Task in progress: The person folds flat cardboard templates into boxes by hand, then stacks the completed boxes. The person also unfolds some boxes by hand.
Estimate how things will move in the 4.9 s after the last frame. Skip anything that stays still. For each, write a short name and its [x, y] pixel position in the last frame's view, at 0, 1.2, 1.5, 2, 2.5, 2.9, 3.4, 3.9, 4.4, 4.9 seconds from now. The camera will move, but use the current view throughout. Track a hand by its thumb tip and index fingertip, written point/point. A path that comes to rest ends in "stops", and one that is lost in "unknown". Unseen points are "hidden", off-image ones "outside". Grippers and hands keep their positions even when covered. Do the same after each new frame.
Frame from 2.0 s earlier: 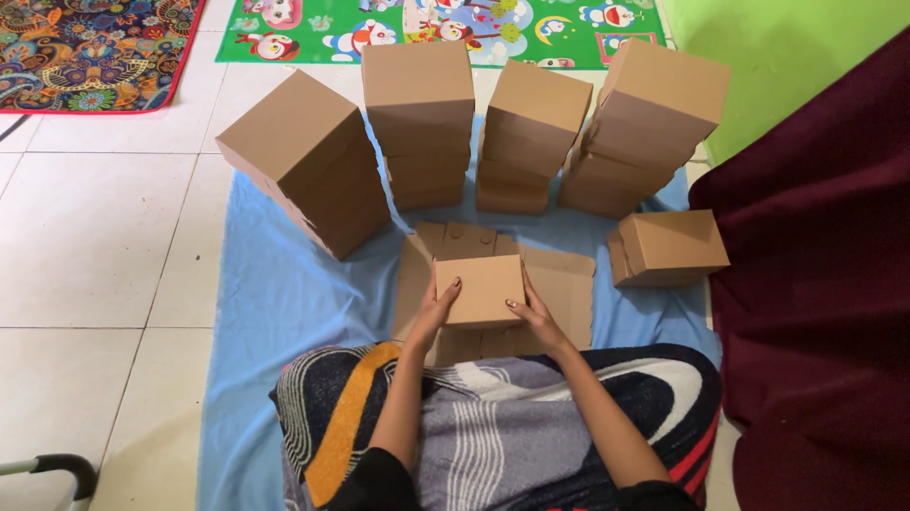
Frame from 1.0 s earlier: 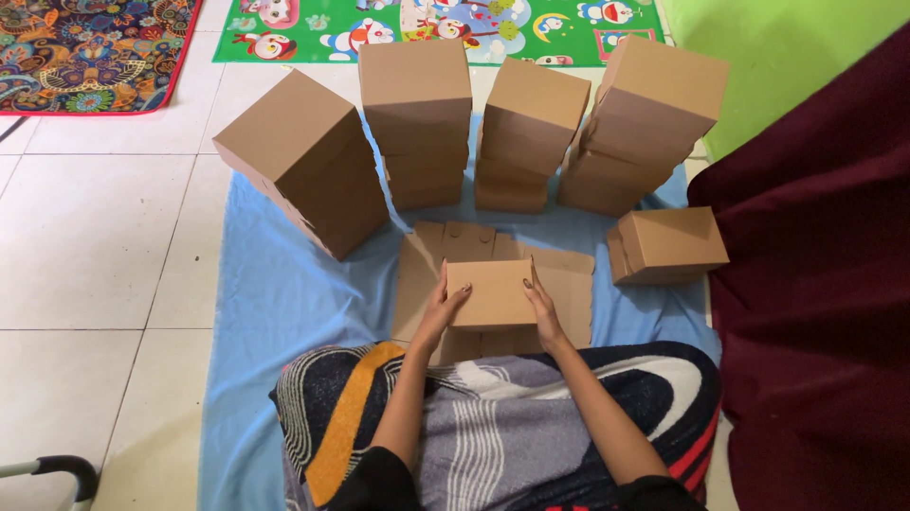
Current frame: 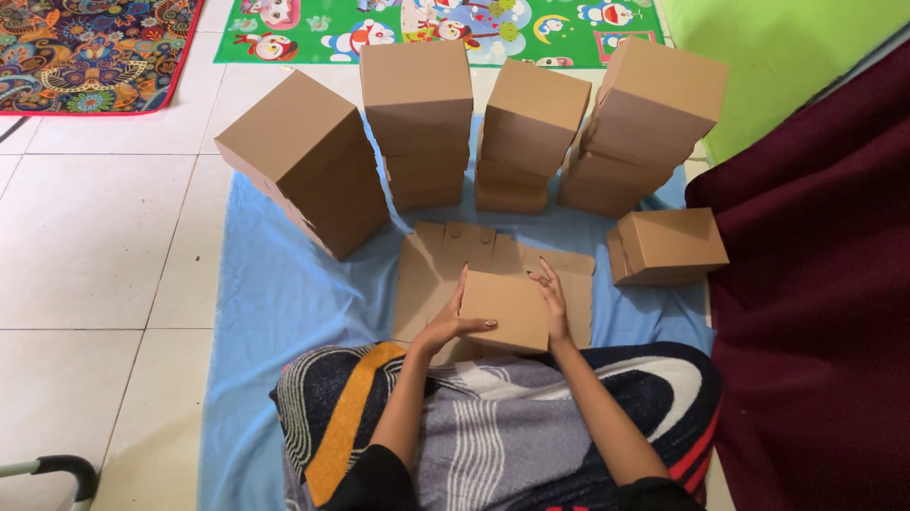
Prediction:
small closed brown cardboard box: [505, 309] [501, 302] [486, 283] [487, 279] [500, 296] [505, 311] [495, 294] [480, 278] stops
left hand: [496, 325]/[465, 265] [485, 303]/[453, 260] [475, 288]/[438, 254] [481, 289]/[435, 249] [486, 302]/[457, 257] [490, 315]/[469, 268] [484, 299]/[453, 259] [470, 287]/[430, 254] stops
right hand: [542, 285]/[545, 260] [558, 277]/[550, 262] [538, 281]/[526, 259] [538, 282]/[528, 264] [540, 280]/[547, 255] [547, 282]/[552, 258] [536, 282]/[543, 263] [526, 293]/[524, 272] [523, 288]/[516, 275] [524, 285]/[519, 274]

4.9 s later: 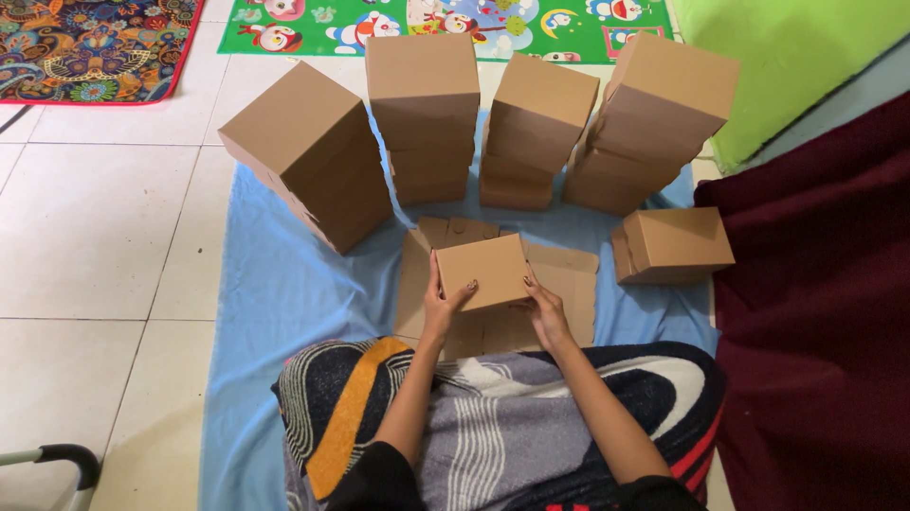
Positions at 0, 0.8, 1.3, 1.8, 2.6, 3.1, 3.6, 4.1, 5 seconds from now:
small closed brown cardboard box: [483, 273] [488, 278] [494, 290] [492, 283] [682, 251] [691, 251] [679, 260] [700, 249] [700, 249]
scalloped brown cardboard box template: [498, 290] [498, 290] [498, 290] [498, 290] [498, 290] [498, 290] [498, 290] [478, 320] [489, 291]
left hand: [475, 284]/[431, 249] [478, 288]/[439, 250] [484, 295]/[452, 252] [483, 286]/[451, 252] [425, 294]/[393, 286] [442, 305]/[387, 290] [436, 314]/[386, 294] [427, 315]/[410, 283] [445, 296]/[437, 272]
right hand: [527, 283]/[523, 272] [530, 284]/[527, 273] [528, 283]/[533, 268] [522, 290]/[530, 264] [718, 265]/[729, 259] [735, 266]/[738, 263] [719, 280]/[737, 280] [477, 376]/[476, 369] [566, 294]/[575, 296]

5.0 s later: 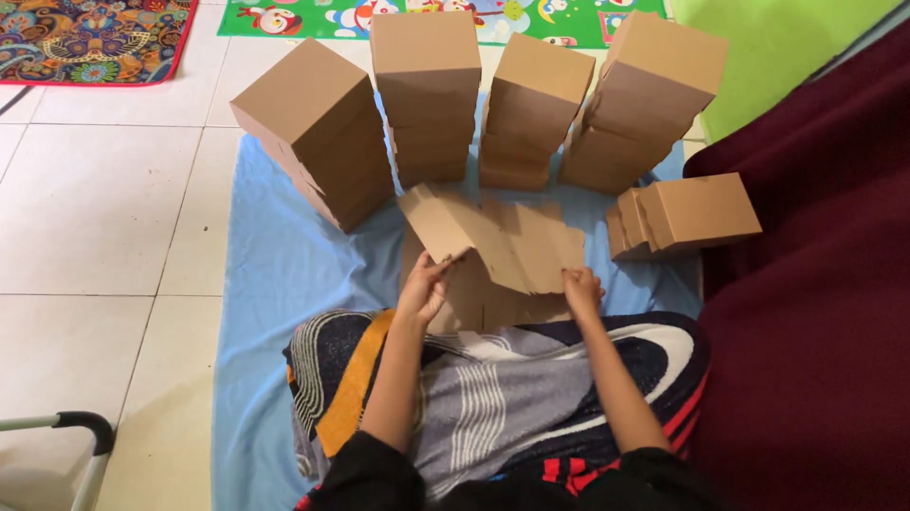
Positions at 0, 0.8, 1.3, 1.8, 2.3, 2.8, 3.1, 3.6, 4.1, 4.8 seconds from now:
scalloped brown cardboard box template: [498, 246] [502, 249] [508, 248] [524, 224] [515, 215] [476, 231] [479, 226] stops
left hand: [448, 266]/[439, 244] [485, 300]/[476, 264] [468, 303]/[463, 289] [464, 301]/[460, 283] [489, 312]/[488, 304] [496, 306]/[493, 306] [501, 306]/[499, 309] [504, 311]/[495, 310] [508, 312]/[497, 281] [506, 299]/[507, 301]
right hand: [563, 269]/[572, 271] [521, 281]/[534, 287] [554, 273]/[565, 266] [579, 257]/[592, 257] [573, 216]/[581, 223] [546, 218]/[576, 200] [525, 278]/[537, 275] [527, 284]/[531, 283] [525, 286]/[529, 285] [533, 285]/[532, 283]

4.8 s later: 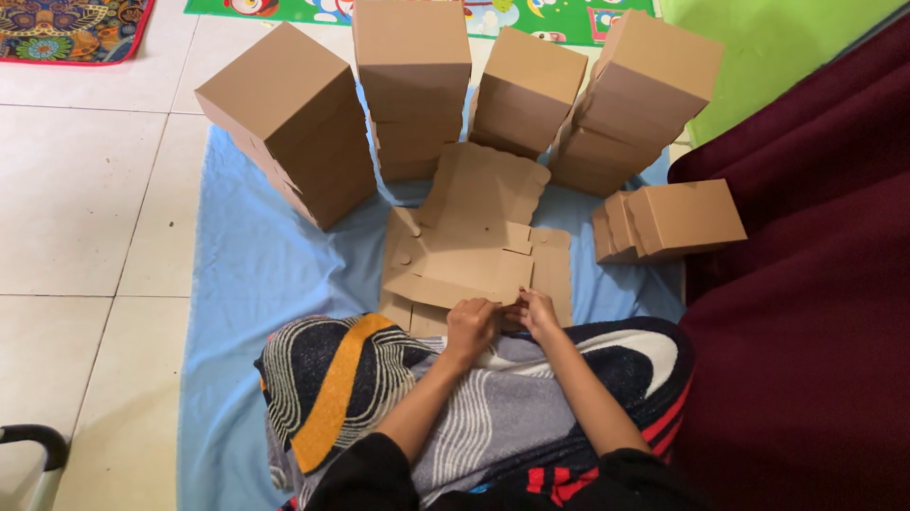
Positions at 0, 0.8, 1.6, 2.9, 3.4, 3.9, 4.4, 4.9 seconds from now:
scalloped brown cardboard box template: [471, 233] [469, 237] [473, 235] [473, 239] [474, 237] [475, 237] [496, 239] [497, 242]
left hand: [497, 308]/[498, 310] [487, 308]/[495, 300] [489, 304]/[493, 298] [489, 306]/[495, 302] [498, 302]/[493, 300] [484, 295]/[482, 300] [418, 286]/[426, 284] [439, 292]/[430, 281]
right hand: [521, 290]/[520, 287] [501, 300]/[501, 298] [503, 304]/[500, 300] [501, 302]/[503, 300] [503, 297]/[502, 301] [495, 301]/[504, 296] [536, 283]/[543, 284] [541, 283]/[549, 280]

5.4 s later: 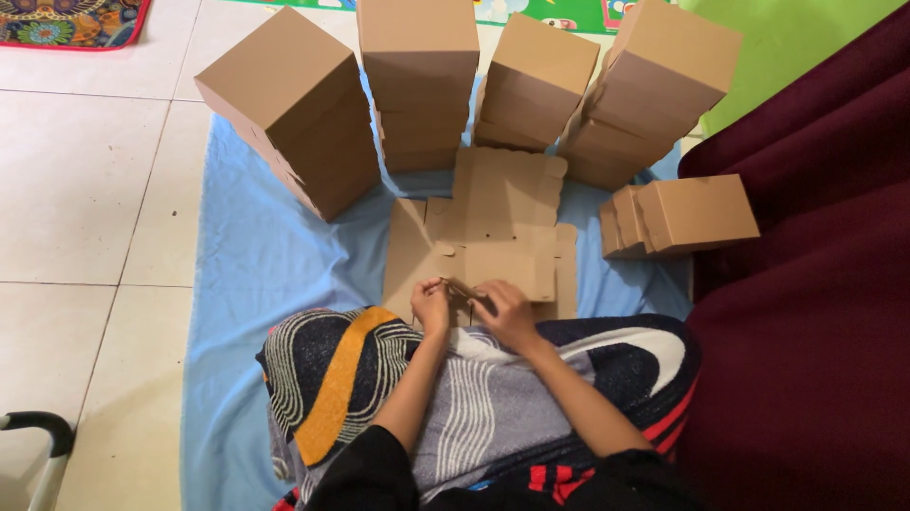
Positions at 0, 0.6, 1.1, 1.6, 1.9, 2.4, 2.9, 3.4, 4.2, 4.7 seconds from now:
left hand: [443, 283]/[439, 279] [459, 290]/[459, 280] [475, 298]/[469, 279] [473, 302]/[472, 288] [471, 301]/[470, 289] [471, 297]/[468, 289] [469, 297]/[467, 290] [471, 297]/[470, 289] [479, 301]/[477, 291] [478, 298]/[477, 291]
right hand: [474, 298]/[475, 291] [489, 291]/[488, 294] stops

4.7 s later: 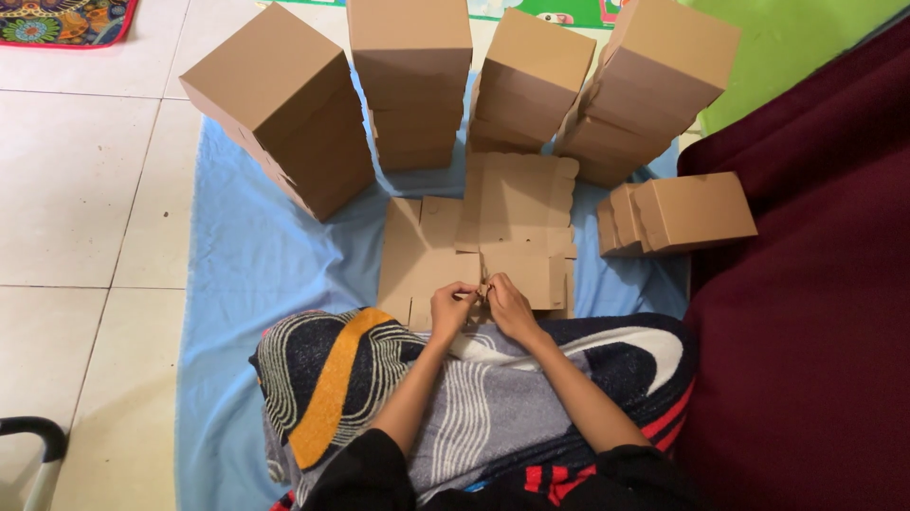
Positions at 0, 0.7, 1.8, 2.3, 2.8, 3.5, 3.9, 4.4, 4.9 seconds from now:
scalloped brown cardboard box template: [515, 240] [517, 239] [507, 239] [491, 243] [462, 254] [468, 259] [467, 259] [482, 249] [481, 255]
left hand: [476, 295]/[476, 288] [491, 297]/[483, 289] [464, 296]/[465, 286] [474, 269]/[470, 248] [488, 253]/[482, 232] [497, 274]/[499, 248] [498, 271]/[502, 255] [505, 288]/[503, 283] [504, 288]/[501, 284]
right hand: [492, 289]/[491, 291] [508, 279]/[502, 280] [534, 265]/[545, 240] [518, 281]/[526, 244] [496, 304]/[492, 258] [509, 284]/[520, 275] [508, 283]/[513, 281] [517, 276]/[525, 272] [513, 279]/[518, 280]

